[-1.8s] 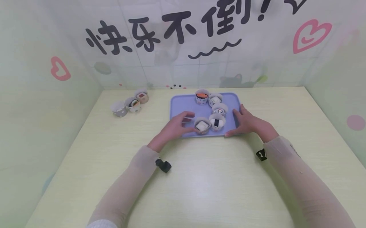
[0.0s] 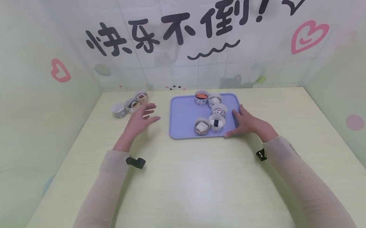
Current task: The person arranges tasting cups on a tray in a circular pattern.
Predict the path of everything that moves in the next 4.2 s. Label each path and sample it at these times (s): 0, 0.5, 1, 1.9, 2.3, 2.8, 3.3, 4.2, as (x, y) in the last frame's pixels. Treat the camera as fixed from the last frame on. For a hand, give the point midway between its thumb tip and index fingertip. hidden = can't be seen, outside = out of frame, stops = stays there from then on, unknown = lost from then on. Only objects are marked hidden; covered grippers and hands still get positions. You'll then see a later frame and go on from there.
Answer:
left hand: (152, 111) (142, 108) (130, 101) (115, 103) (111, 105) (112, 109) (113, 110) (109, 107)

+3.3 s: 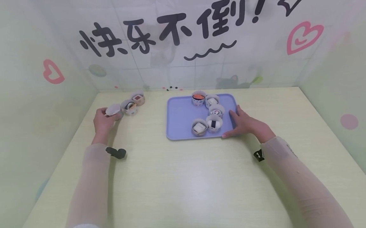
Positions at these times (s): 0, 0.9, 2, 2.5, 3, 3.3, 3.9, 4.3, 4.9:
white cup with yellow egg design: (114, 111) (111, 109) (122, 107) (140, 107) (156, 111) (165, 113) (179, 117) (184, 120) (185, 121)
left hand: (108, 112) (104, 109) (115, 106) (133, 107) (150, 110) (159, 112) (172, 116) (178, 120) (179, 121)

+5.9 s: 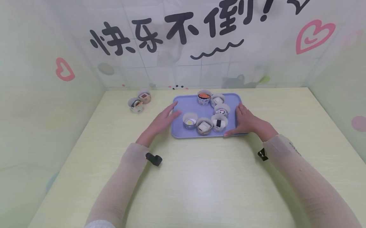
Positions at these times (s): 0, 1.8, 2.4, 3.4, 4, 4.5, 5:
left hand: (174, 106) (135, 92) (130, 95) (129, 102) (129, 104) (130, 103) (135, 102)

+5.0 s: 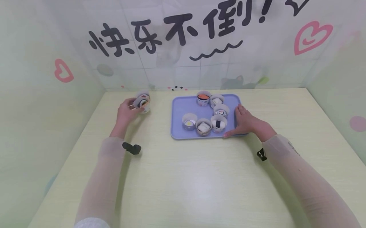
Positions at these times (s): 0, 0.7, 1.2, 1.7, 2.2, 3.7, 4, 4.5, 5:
cup with black and orange sushi design: (142, 105) (152, 104) (161, 104) (170, 105) (179, 108) (185, 112) stops
left hand: (134, 103) (145, 102) (154, 102) (163, 103) (173, 106) (177, 109) (174, 107) (164, 99) (154, 91)

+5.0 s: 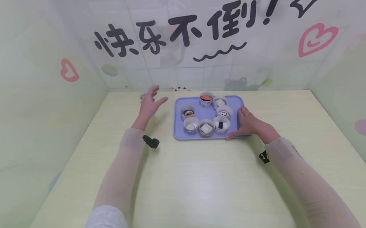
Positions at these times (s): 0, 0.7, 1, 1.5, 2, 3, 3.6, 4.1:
cup with red square design: (144, 97) (144, 97) (144, 97) (146, 98) (147, 98) (171, 97) (187, 101) (193, 104)
left hand: (158, 91) (143, 88) (141, 90) (139, 95) (142, 98) (164, 95) (179, 100) (181, 101)

